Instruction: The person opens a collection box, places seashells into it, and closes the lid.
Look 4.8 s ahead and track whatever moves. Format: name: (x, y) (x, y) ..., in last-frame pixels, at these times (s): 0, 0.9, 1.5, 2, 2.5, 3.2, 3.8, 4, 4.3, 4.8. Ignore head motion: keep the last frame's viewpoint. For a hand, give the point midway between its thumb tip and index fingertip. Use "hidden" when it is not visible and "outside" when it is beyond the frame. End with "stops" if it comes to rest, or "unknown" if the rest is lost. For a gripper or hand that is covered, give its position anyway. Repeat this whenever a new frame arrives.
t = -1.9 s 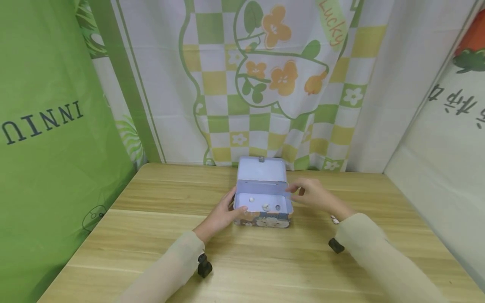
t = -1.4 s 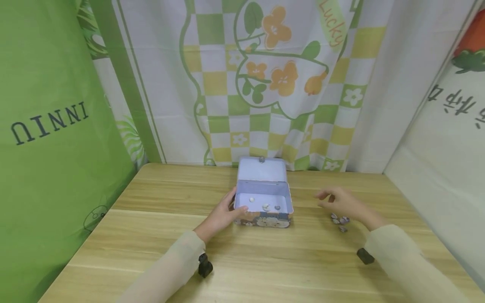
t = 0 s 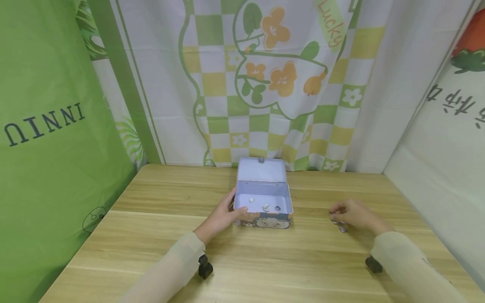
small pale seashell: hidden (324, 200) (307, 195) (284, 192) (266, 196) (259, 201) stops
right hand: (332, 215) (324, 199) (307, 194) (285, 192) (267, 195) (260, 200) (266, 198) (269, 196) (278, 193) (299, 194)

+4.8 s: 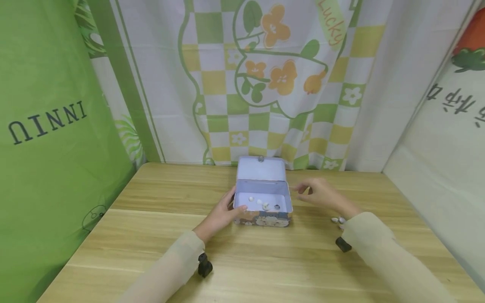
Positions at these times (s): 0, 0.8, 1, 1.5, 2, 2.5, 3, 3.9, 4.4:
small white seashell: (334, 220) (334, 220) (334, 220) (335, 220) (335, 218) (332, 210) (328, 202) (296, 193) (280, 191)
right hand: (299, 193) (327, 208) (331, 214) (333, 219) (333, 218) (331, 209) (328, 202) (298, 193) (282, 191)

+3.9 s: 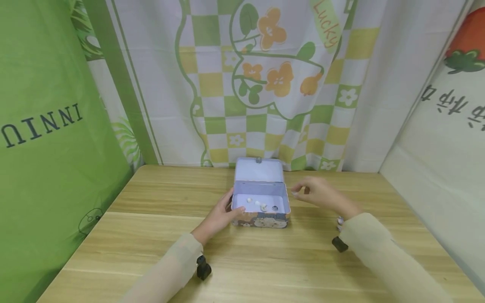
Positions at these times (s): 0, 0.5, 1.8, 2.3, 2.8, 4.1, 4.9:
small white seashell: (294, 194) (278, 192) (271, 199) stops
right hand: (296, 193) (280, 192) (276, 192) (285, 191) (307, 195) (336, 218) (336, 218)

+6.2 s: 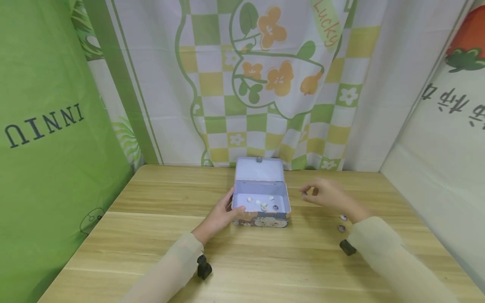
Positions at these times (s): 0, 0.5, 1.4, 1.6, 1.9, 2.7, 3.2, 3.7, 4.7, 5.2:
purple and white seashell: (304, 194) (284, 190) (271, 196) (270, 206) stops
dark purple seashell: (342, 228) (342, 228) (342, 228) (342, 228) (342, 228) (342, 228) (342, 228) (342, 228) (341, 227) (334, 218)
right hand: (303, 195) (284, 191) (272, 195) (272, 196) (274, 195) (295, 199) (321, 209) (336, 222) (340, 227) (332, 217)

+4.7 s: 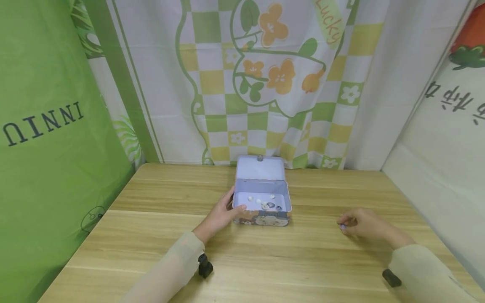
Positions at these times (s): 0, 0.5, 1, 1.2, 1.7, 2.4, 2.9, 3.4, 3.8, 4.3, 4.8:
dark purple seashell: (343, 226) (336, 218) (319, 204) (310, 199) (283, 194) (262, 197) (258, 202) hidden hidden hidden hidden
right hand: (341, 226) (334, 216) (319, 203) (310, 200) (284, 194) (264, 197) (261, 198) (263, 198) (272, 197) (296, 199) (324, 204)

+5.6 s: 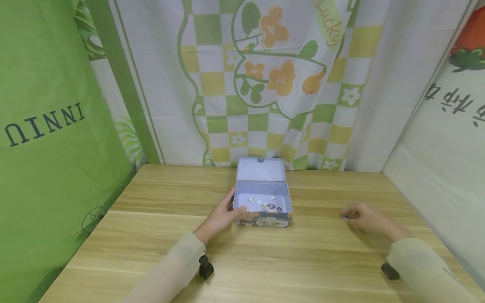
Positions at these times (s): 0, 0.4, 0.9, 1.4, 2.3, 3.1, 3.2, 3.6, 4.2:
lilac seashell: (346, 218) (345, 218) (345, 218) (340, 215) (309, 199) (276, 194) (273, 194) (263, 199) (259, 203)
right hand: (344, 218) (345, 218) (344, 217) (338, 214) (309, 200) (278, 196) (275, 196) (265, 199) (261, 200)

